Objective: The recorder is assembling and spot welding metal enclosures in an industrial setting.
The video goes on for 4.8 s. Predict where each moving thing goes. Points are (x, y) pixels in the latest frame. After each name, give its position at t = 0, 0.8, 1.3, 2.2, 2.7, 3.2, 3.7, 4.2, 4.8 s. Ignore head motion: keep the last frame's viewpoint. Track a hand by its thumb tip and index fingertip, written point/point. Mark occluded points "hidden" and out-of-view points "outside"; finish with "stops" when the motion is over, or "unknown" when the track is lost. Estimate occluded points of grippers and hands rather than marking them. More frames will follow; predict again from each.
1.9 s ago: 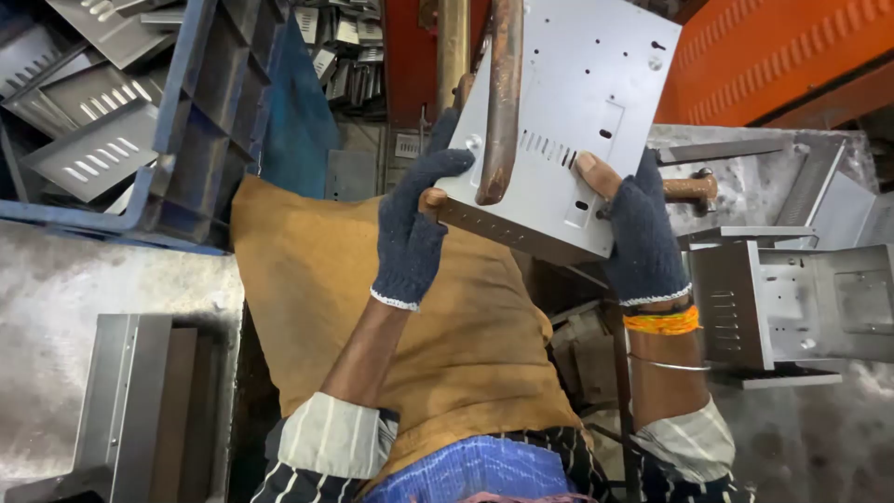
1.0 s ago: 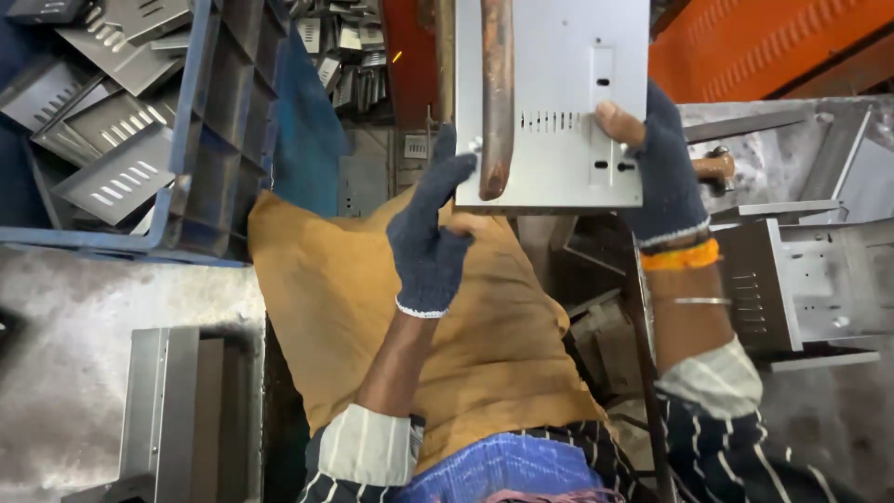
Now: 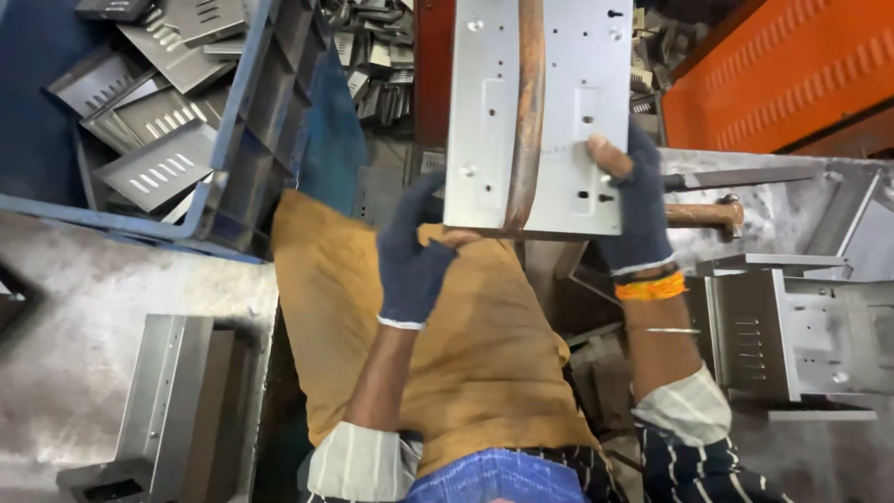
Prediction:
vented metal enclosure: (538, 112) (525, 110) (530, 209) (596, 155) (608, 177) (486, 291) (532, 259) (466, 152) (477, 133)
left hand: (470, 231)/(440, 176) (406, 204)/(406, 182) (484, 195)/(430, 144) (495, 231)/(469, 134) (480, 197)/(467, 141) (426, 317)/(412, 290) (476, 211)/(438, 242) (484, 164)/(444, 184) (485, 175)/(452, 182)
right hand: (593, 145)/(581, 110) (563, 150)/(554, 112) (570, 179)/(577, 161) (540, 165)/(570, 197) (538, 158)/(564, 179) (565, 259)/(546, 271) (581, 257)/(587, 208) (514, 230)/(534, 157) (524, 227)/(531, 157)

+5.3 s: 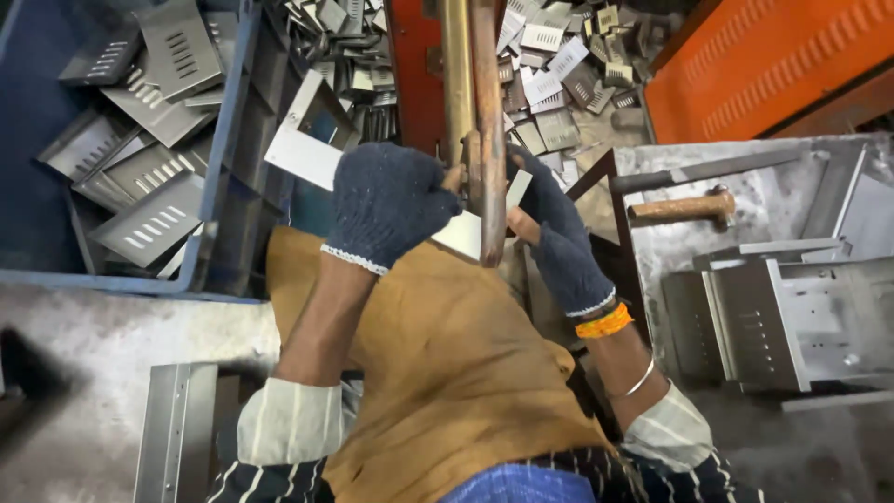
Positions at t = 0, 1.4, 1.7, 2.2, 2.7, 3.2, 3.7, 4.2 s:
vented metal enclosure: (398, 189) (852, 301) outside (760, 308) stops
vented metal enclosure: (179, 433) (179, 433) (179, 433) (179, 433) (170, 458) (77, 339) (340, 167) (338, 170)
louvered metal end panel: (148, 224) (148, 224) (148, 224) (148, 224) (148, 224) (148, 224) (148, 224) (203, 182)
left hand: (463, 180)/(437, 190) (776, 409)/(800, 394) (704, 347)/(693, 337) (329, 302)/(332, 278) (199, 438)/(158, 427) (217, 342)/(204, 299) (145, 239)/(130, 208) (209, 232)/(194, 214)
right hand: (512, 212)/(514, 155) outside (830, 297)/(832, 304) (366, 349)/(377, 338) (280, 401)/(287, 383) (243, 331)/(175, 272) (369, 238)/(398, 205) (369, 235)/(404, 196)

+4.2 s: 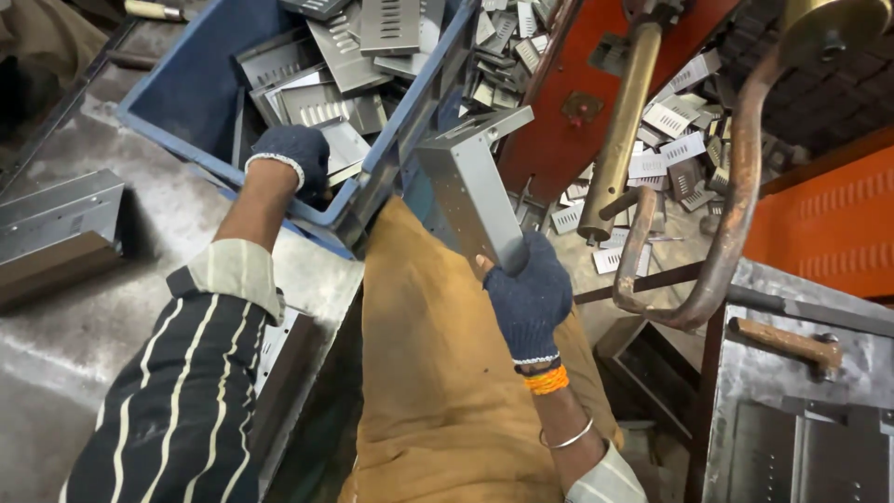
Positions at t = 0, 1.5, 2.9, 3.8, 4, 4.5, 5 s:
vented metal enclosure: (475, 189) (761, 331) (773, 322) (794, 268) (810, 273) (805, 303) (793, 328)
louvered metal end panel: (338, 145) (510, 301) (601, 325) (623, 239) (633, 240) hidden hidden
left hand: (321, 191)/(315, 169) (475, 290)/(529, 292) (627, 396)/(556, 266) (638, 300)/(584, 204) (642, 304)/(588, 201) (509, 194)/(534, 183) (594, 302)/(608, 258)
right hand: (479, 261)/(525, 237) (694, 394)/(725, 356) (693, 373)/(693, 337) (703, 297)/(703, 269) (709, 303)/(722, 268) (739, 348)/(754, 296) (771, 349)/(736, 303)

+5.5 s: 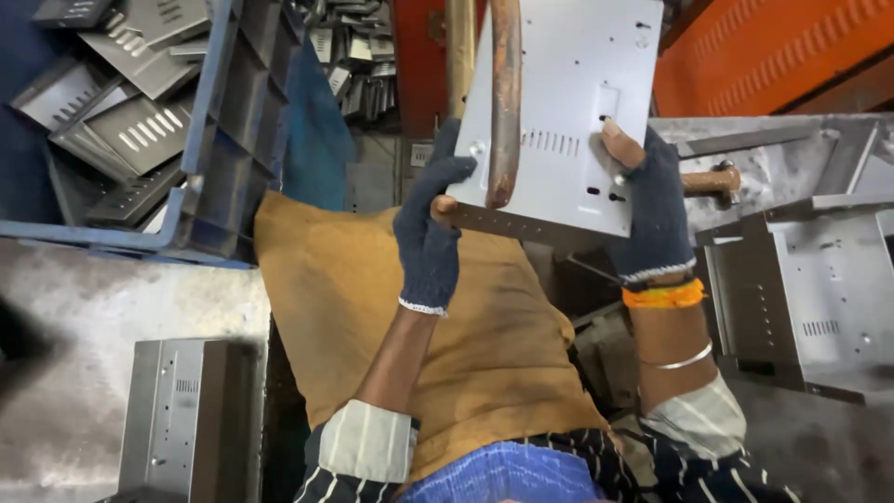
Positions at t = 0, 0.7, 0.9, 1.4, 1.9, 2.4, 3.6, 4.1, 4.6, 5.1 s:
vented metal enclosure: (556, 119) (547, 97) (545, 91) (516, 86) (499, 87) (472, 87) (544, 91) (523, 193) (591, 155) (579, 154)
louvered metal end panel: hidden hidden hidden hidden hidden hidden hidden (453, 179) (464, 170) (466, 160)
left hand: (448, 198)/(466, 170) (457, 228)/(459, 179) (498, 223)/(466, 157) (494, 225)/(462, 166) (450, 221)/(412, 161) (387, 222)/(374, 175) (485, 206)/(416, 170) (469, 176)/(442, 124) (478, 210)/(456, 115) (480, 189)/(459, 113)
right hand: (614, 131)/(593, 123) (602, 120)/(592, 99) (610, 93)/(591, 82) (581, 94)/(565, 77) (560, 104)/(548, 75) (529, 116)/(522, 87) (600, 131)/(587, 106) (521, 145)/(537, 170) (526, 142)/(560, 180) (526, 144)/(549, 166)

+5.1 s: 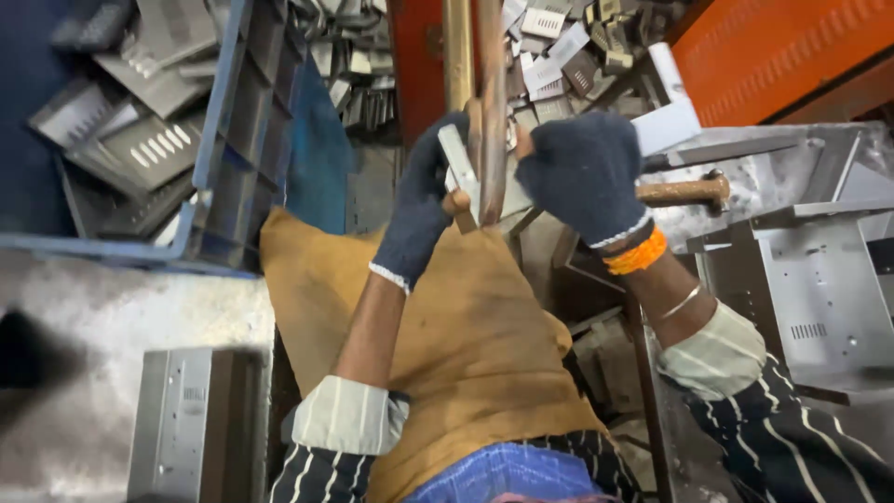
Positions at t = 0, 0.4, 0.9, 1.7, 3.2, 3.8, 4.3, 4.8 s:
vented metal enclosure: (566, 161) (570, 207) (393, 237) (379, 143) (868, 261) outside (804, 292) (804, 292)
vented metal enclosure: (182, 423) (182, 423) (182, 423) (182, 423) (182, 423) (182, 423) (182, 423) (156, 446)
louvered metal end panel: (458, 168) (451, 229) (507, 264) hidden hidden (875, 249) (822, 290) (822, 290)
left hand: (472, 195)/(451, 123) (350, 202)/(414, 168) (453, 251)/(409, 259) (446, 171)/(416, 172) (787, 374)/(810, 328) (753, 289)/(739, 284) (453, 240)/(462, 214) (205, 433)/(194, 433)
right hand: (516, 152)/(538, 172) (516, 196)/(537, 218) (558, 218)/(560, 191) (483, 218)/(511, 147) outside (841, 263)/(881, 271) (493, 272)/(502, 240) (327, 382)/(319, 359)

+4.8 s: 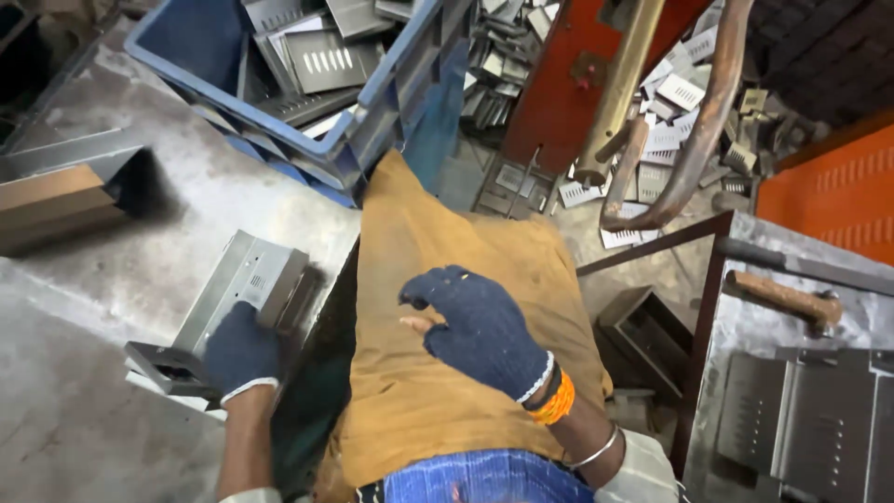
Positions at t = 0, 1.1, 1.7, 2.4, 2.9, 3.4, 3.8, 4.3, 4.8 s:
vented metal enclosure: (230, 314) (471, 134) (480, 143) (886, 212) (710, 192) (707, 197) (714, 197) (702, 201) (739, 179)
louvered metal end panel: (332, 61) (352, 63) (343, 49) (492, 255) (491, 208) (532, 235) (535, 241) (552, 225) (562, 210)
left hand: (263, 325)/(254, 320) (352, 105)/(348, 93) (333, 68)/(305, 57) (491, 239)/(532, 249) (505, 216)/(523, 213) (520, 208)/(568, 204) (517, 210)/(550, 239) (535, 194)/(570, 198) (601, 281)/(553, 173)
right hand: (408, 322)/(411, 299) (491, 230)/(528, 232) (495, 234)/(534, 237) (699, 298)/(706, 287) (684, 250)/(667, 227) (639, 275)/(660, 243) (647, 271)/(664, 242) (644, 267)/(664, 235) (667, 258)/(682, 230)

